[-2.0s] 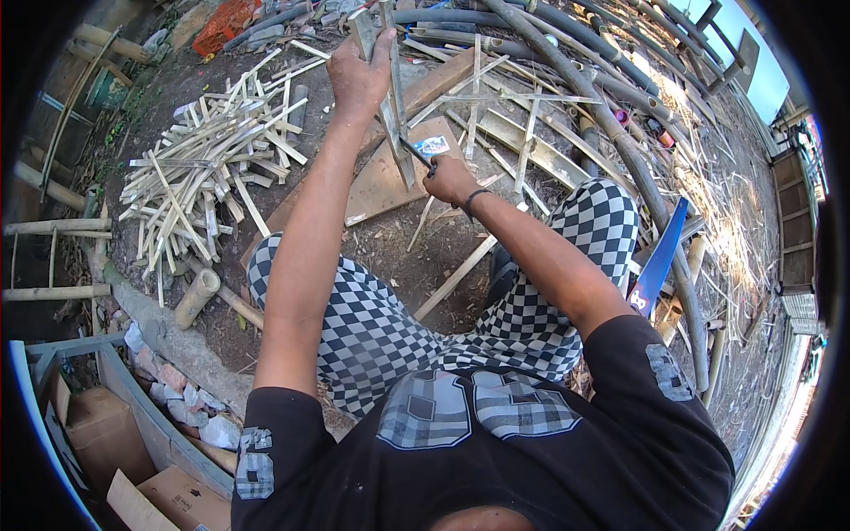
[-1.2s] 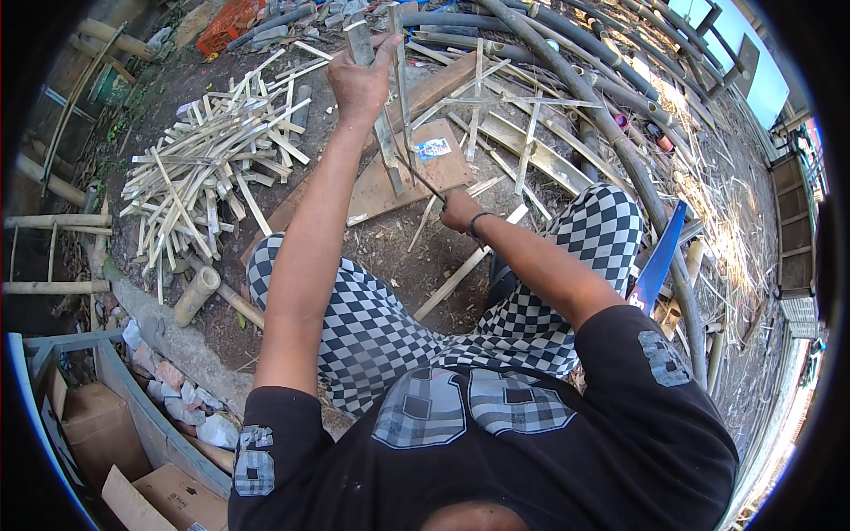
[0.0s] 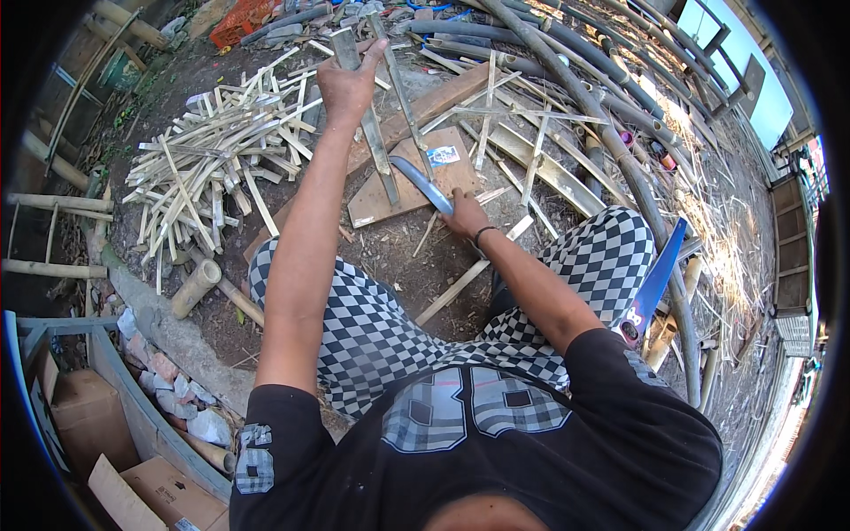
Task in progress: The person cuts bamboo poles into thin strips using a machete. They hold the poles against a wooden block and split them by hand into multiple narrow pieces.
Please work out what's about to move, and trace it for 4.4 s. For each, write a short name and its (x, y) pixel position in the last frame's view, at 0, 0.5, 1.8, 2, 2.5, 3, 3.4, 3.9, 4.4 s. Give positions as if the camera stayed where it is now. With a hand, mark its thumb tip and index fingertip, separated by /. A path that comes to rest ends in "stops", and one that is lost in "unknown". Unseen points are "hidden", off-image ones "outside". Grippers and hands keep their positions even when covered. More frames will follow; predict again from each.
machete: (436, 198) hidden (459, 214) stops
wide bamboo slat: (369, 125) (382, 133) (399, 131) (392, 130) (390, 129) (402, 76) (467, 31) (488, 65) (616, 57)
narrow green bamboo strip: (400, 90) (419, 97) (412, 88) (402, 87) (409, 90) (381, 67) (419, 101) (435, 189) (447, 258)
thin pale bamboo sliver: hidden hidden (428, 119) (425, 123) (424, 120) (431, 83) (480, 91) (510, 97) (585, 101)
left hand: (385, 41)/(374, 41) (409, 61)/(399, 59) (403, 50)/(397, 46) (392, 47)/(384, 45) (396, 45)/(389, 41) (407, 105)/(370, 67) (399, 105)/(361, 90) (449, 125)/(448, 110) (425, 259)/(466, 243)
right hand: (441, 212)/(456, 190) (394, 170)/(392, 157) (453, 139)/(463, 149) (454, 140)/(464, 149) (458, 137)/(465, 146) (442, 119)/(447, 145) (482, 95)/(482, 130) (514, 83)/(507, 120) (586, 89)/(571, 118)

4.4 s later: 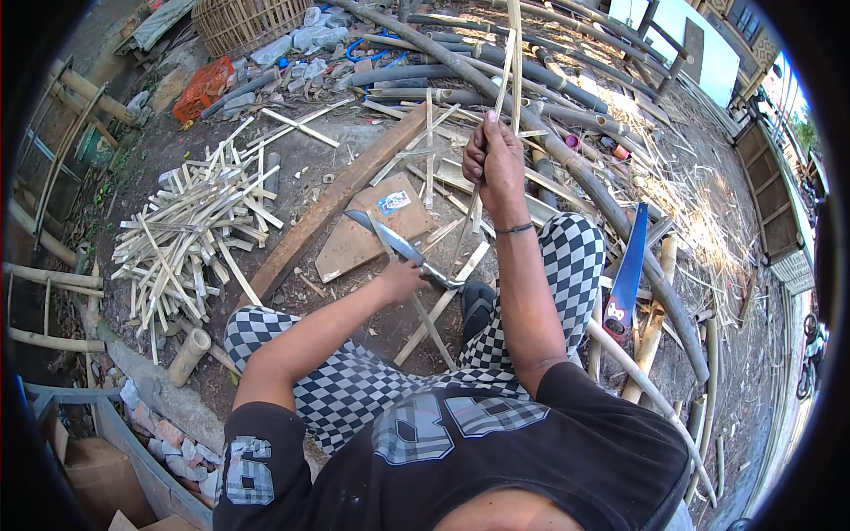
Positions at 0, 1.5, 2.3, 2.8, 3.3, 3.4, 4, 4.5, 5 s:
machete: (405, 248) (405, 248) (404, 247) (394, 220) (356, 204) (358, 203) (377, 249) (366, 245) (387, 262)
wide bamboo slat: (515, 66) (396, 128) (282, 207) (286, 210) (292, 205) (294, 208) (291, 203) (288, 208) (301, 189)
thin pale bamboo sliver: (495, 119) (454, 188) (323, 144) (339, 145) (318, 161) (335, 160) (340, 160) (407, 166) (407, 166)
left hand: (392, 302)/(429, 279) (345, 217)/(355, 196) (263, 157)/(270, 163) (256, 157)/(271, 180) (266, 153)/(285, 182) (267, 155)/(286, 182) (271, 151)/(285, 179) (265, 157)/(279, 183) (294, 162)/(292, 155)
right hand: (493, 108)/(485, 140) (455, 113)/(459, 141) (418, 274)/(429, 252) (390, 252)/(407, 262) (369, 255)/(386, 254) (369, 258)/(385, 255) (389, 273)/(403, 264) (384, 283)/(398, 273) (399, 295)/(415, 286)

